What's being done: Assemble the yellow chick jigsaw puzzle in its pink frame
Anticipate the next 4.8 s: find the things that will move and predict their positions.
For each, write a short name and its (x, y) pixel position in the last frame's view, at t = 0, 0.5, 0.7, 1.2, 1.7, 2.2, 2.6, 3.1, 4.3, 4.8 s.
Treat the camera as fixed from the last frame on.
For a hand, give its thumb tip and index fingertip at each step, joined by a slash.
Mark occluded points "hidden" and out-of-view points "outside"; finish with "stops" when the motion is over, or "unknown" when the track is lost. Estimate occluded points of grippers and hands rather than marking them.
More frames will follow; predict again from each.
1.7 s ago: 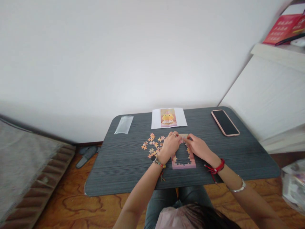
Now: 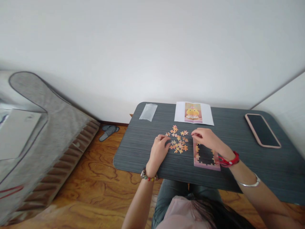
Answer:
greenish-beige jigsaw piece: (193, 135) (209, 137) (204, 139) (202, 137) (203, 137) (199, 133) (197, 135) stops
left hand: (168, 144)/(171, 140) (171, 142)/(172, 143) (174, 139)/(175, 141) (200, 138)/(200, 137) (201, 139)/(200, 139) (197, 134)/(198, 133) (194, 135)/(195, 135) (196, 135)/(196, 137) stops
right hand: (194, 136)/(191, 138) (213, 137)/(209, 138) (208, 139)/(204, 140) (205, 139)/(204, 140) (205, 140)/(203, 138) (202, 136)/(201, 137) (201, 136)/(199, 137) (200, 136)/(199, 138) (200, 139)/(200, 140) (202, 141)/(199, 140)

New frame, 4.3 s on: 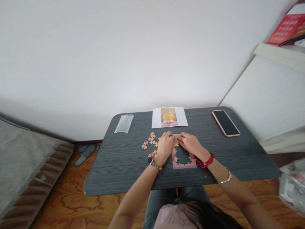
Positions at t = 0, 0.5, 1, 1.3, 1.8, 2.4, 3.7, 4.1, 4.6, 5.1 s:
left hand: (174, 139)/(175, 141) (172, 140)/(175, 141) (173, 142)/(174, 144) (172, 147)/(172, 149) (173, 146)/(174, 146) (173, 145)/(175, 145) (173, 145)/(175, 145) (173, 145)/(175, 144) (173, 145)/(174, 144) (174, 142)/(176, 135)

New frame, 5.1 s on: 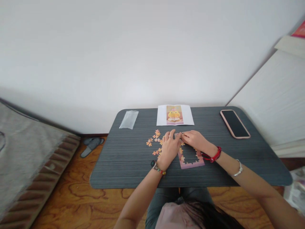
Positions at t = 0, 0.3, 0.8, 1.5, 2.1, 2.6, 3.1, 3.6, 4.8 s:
left hand: (179, 141)/(181, 134) (180, 141)/(181, 136) (180, 141)/(182, 136) (180, 142)/(182, 136) (181, 145)/(183, 144) (181, 144)/(183, 144) (181, 144)/(183, 144) (177, 143)/(179, 136) (179, 142)/(180, 136)
right hand: (183, 139)/(184, 139) (184, 140)/(183, 139) (184, 139)/(184, 140) (194, 138)/(191, 135) (186, 142)/(184, 139) (185, 141)/(183, 139) (185, 140)/(183, 141) (181, 138)/(180, 135) (183, 135)/(181, 136)

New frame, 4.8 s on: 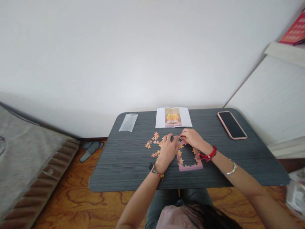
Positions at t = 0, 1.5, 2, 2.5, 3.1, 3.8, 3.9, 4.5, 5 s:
greenish-beige jigsaw piece: hidden hidden hidden hidden hidden (194, 134) (194, 134) (186, 135) (181, 137)
right hand: (181, 137)/(179, 138) (185, 140)/(181, 139) (184, 141)/(180, 139) (183, 140)/(179, 138) (182, 141)/(179, 139) (203, 136)/(200, 133) (201, 136)/(197, 131) (188, 136)/(189, 135) (186, 137)/(182, 138)

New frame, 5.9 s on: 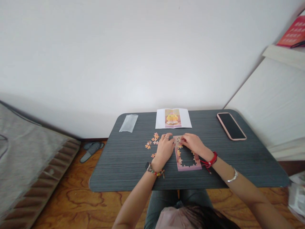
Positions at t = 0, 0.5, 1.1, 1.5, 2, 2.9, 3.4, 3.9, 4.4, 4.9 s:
left hand: (174, 143)/(176, 143) (174, 144)/(175, 144) (174, 144)/(176, 142) (174, 144)/(176, 141) (174, 144)/(178, 142) (175, 145)/(179, 140) (175, 144)/(178, 139) (179, 146)/(175, 137) (179, 145)/(176, 136) (154, 154)/(152, 146)
right hand: (180, 142)/(182, 142) (181, 142)/(183, 142) (182, 141)/(183, 141) (182, 141)/(180, 141) (181, 141)/(181, 142) (186, 144)/(181, 143) (186, 143)/(181, 142) (189, 142)/(188, 134) (189, 142)/(188, 134) (182, 148)/(178, 148)

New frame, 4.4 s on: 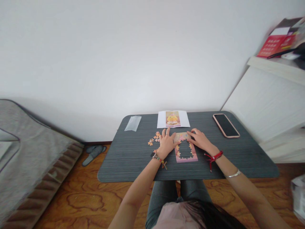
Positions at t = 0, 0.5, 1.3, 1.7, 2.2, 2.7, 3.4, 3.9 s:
orange-yellow jigsaw piece: hidden hidden (165, 139) (165, 139) (165, 139) (162, 143) (161, 142) (187, 142)
left hand: (179, 143)/(176, 135) (156, 150)/(154, 143) (150, 148)/(150, 142) (153, 147)/(153, 141) (149, 149)/(149, 143) (154, 158)/(156, 153) (150, 153)/(151, 150) (177, 150)/(179, 145)
right hand: (187, 140)/(187, 134) (181, 144)/(178, 144) (169, 139)/(168, 139) (171, 141)/(169, 139) (167, 140)/(165, 139) (165, 152)/(164, 152) (161, 152)/(163, 150) (186, 144)/(189, 143)

